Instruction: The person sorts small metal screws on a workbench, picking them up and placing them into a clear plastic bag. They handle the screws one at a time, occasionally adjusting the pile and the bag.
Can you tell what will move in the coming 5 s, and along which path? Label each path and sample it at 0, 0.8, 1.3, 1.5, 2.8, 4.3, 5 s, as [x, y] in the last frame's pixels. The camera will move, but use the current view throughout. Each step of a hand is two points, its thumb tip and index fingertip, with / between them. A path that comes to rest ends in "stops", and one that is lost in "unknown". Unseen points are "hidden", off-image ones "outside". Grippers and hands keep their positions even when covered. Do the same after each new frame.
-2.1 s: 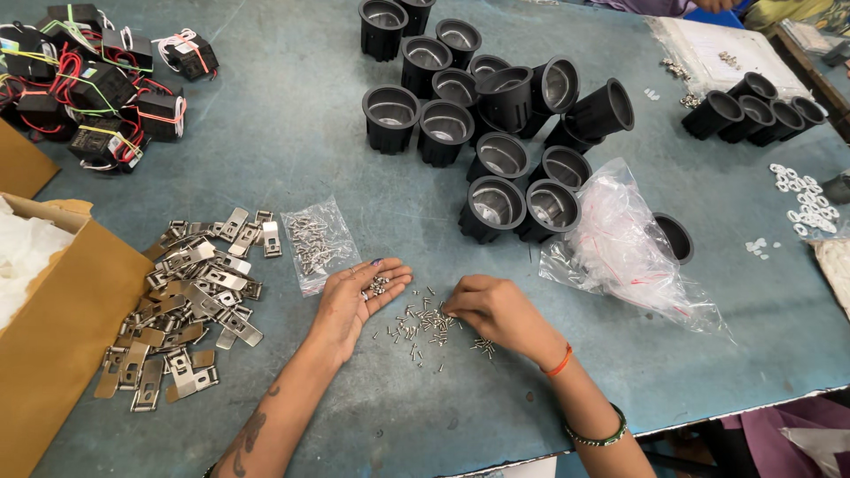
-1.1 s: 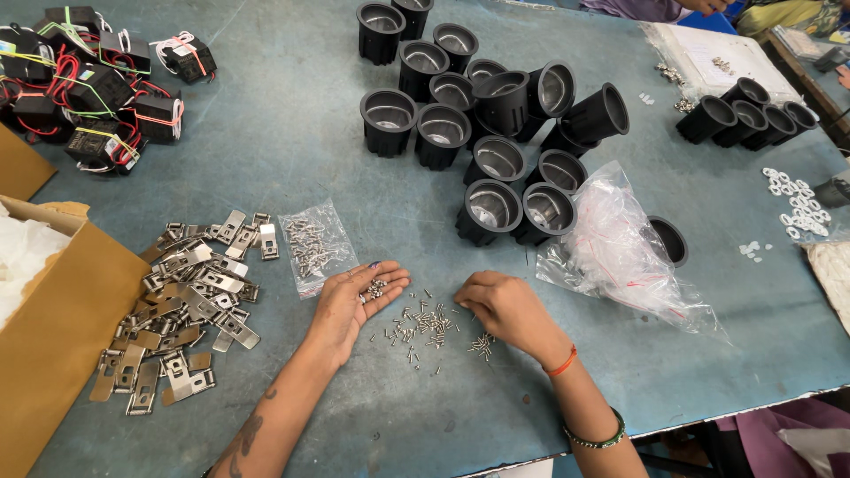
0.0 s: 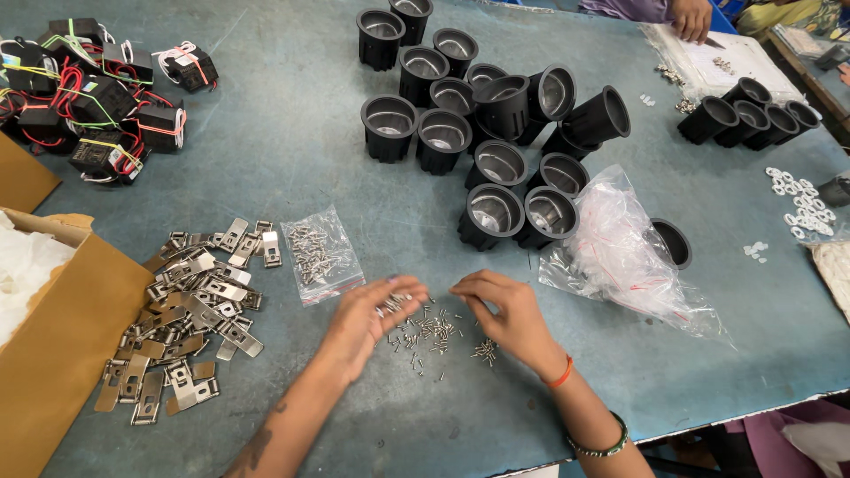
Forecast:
handful of small metal screws: [392, 304] [389, 292] [370, 305] [373, 307] [400, 326] [377, 306] [377, 307]
left hand: [392, 280]/[413, 284] [389, 270]/[407, 274] [371, 282]/[392, 285] [376, 285]/[396, 288] [400, 298]/[423, 312] [376, 282]/[398, 288] [377, 281]/[399, 287]
right hand: [468, 300]/[454, 288] [472, 335]/[463, 335] [470, 317]/[458, 311] [450, 321]/[448, 313] [440, 332]/[424, 319] [470, 335]/[456, 333] [457, 324]/[453, 316]

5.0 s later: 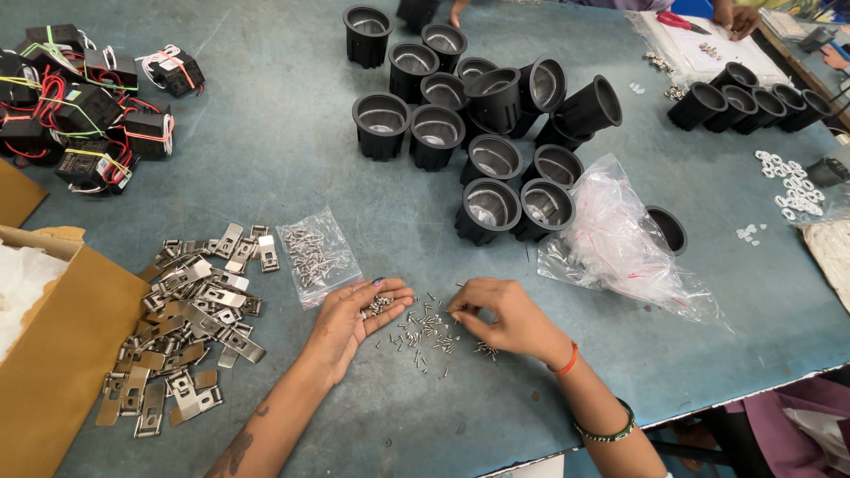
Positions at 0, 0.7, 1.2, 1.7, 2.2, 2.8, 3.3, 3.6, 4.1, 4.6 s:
handful of small metal screws: [377, 307] [386, 313] [410, 334] [382, 308] stops
left hand: [376, 281]/[398, 286] [388, 288]/[408, 296] [411, 310]/[434, 320] [383, 283]/[404, 292] stops
right hand: [457, 320]/[454, 313] [452, 329]/[445, 322] [456, 331]/[445, 322] [467, 339]/[464, 333] [462, 340]/[460, 335] [460, 343]/[448, 339] [456, 342]/[451, 335] [466, 335]/[459, 326] [454, 335]/[448, 328] [457, 339]/[444, 336]

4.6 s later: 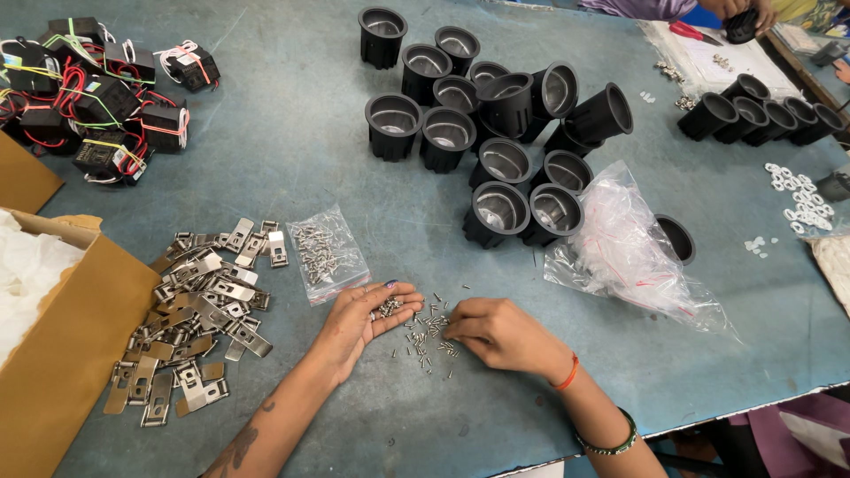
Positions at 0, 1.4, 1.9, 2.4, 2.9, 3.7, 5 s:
handful of small metal screws: [386, 308] [405, 325] [401, 326] [420, 341] [383, 302] [388, 307] [387, 308]
left hand: [389, 282]/[411, 293] [411, 301]/[431, 312] [407, 299]/[429, 311] [425, 314]/[444, 329] [382, 280]/[403, 286] [391, 282]/[410, 292] [390, 283]/[410, 293]
right hand: [460, 341]/[447, 338] [461, 351]/[452, 345] [461, 351]/[454, 343] [454, 341]/[436, 328] [456, 353]/[446, 347] [464, 340]/[458, 334] [454, 362]/[449, 355]

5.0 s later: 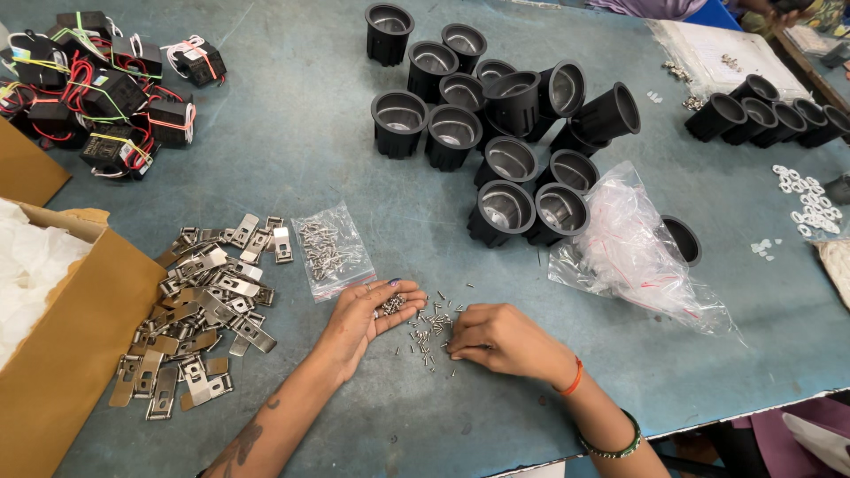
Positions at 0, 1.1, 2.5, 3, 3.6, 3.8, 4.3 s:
handful of small metal screws: [390, 305] [423, 337] [393, 302] [420, 327] [389, 279] [395, 287] [407, 301]
left hand: [394, 280]/[413, 291] [428, 313]/[446, 327] [391, 277]/[412, 287] [422, 301]/[444, 316] [383, 260]/[405, 263] [391, 264]/[411, 271] [404, 273]/[427, 287]
right hand: [456, 360]/[451, 353] [456, 338]/[449, 329] [455, 315]/[456, 309] [467, 316]/[444, 301] [446, 298]/[431, 292] [442, 301]/[431, 294] [434, 299]/[425, 289]

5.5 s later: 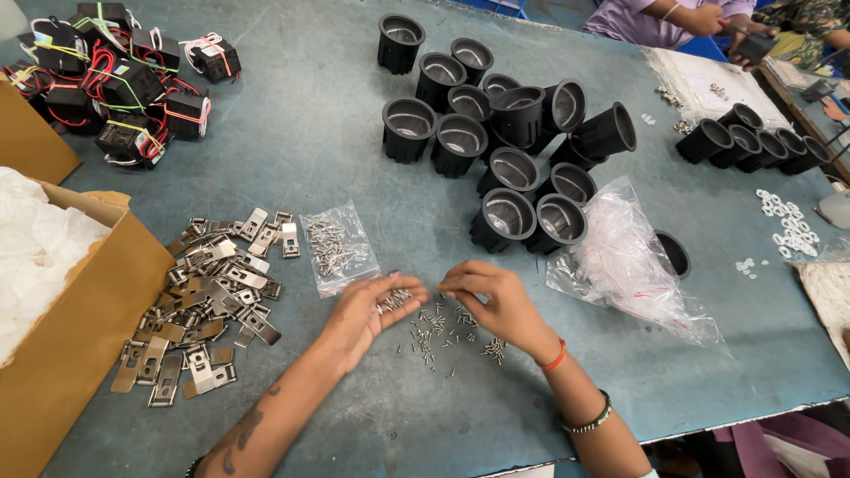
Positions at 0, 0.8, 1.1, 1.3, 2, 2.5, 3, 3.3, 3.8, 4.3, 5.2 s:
right hand: [451, 297]/[439, 286] [440, 333]/[431, 321] [460, 320]/[453, 311] [458, 324]/[449, 315] [439, 337]/[433, 330] [438, 333]/[435, 326] [436, 312]/[428, 299] [427, 328]/[426, 319] [429, 331]/[418, 324] [432, 327]/[422, 319] [437, 334]/[431, 328]

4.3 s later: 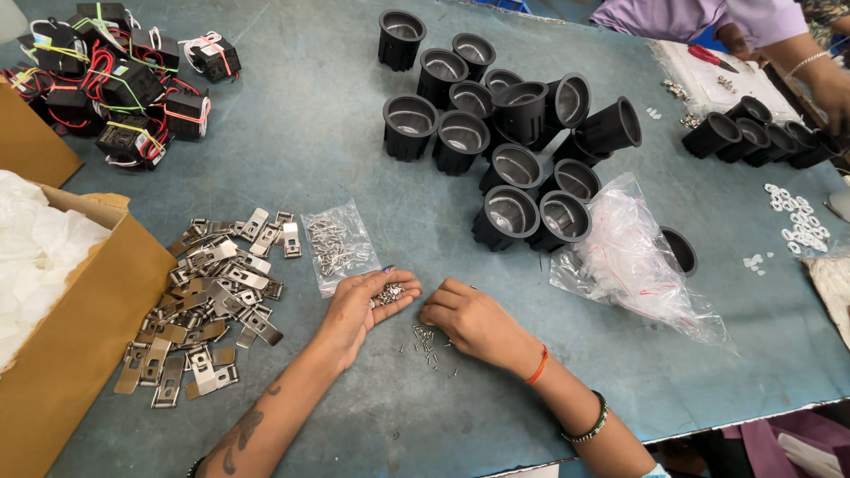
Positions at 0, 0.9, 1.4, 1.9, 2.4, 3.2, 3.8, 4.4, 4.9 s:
handful of small metal screws: [388, 293] [386, 292] [389, 294] [388, 295] [389, 295] [394, 300] [392, 298] [406, 316] [388, 294]
left hand: [386, 269]/[406, 279] [384, 268]/[404, 278] [388, 270]/[409, 281] [388, 271]/[409, 282] [390, 270]/[411, 281] [396, 275]/[415, 286] [396, 274]/[415, 285] [414, 289]/[429, 307] [386, 271]/[407, 281]
right hand: [435, 326]/[425, 318] [440, 333]/[434, 327] [442, 332]/[441, 323] [437, 337]/[429, 332] [438, 325]/[434, 317] [450, 323]/[443, 313] [432, 340]/[427, 335] [438, 325]/[426, 313] [435, 348]/[431, 343]

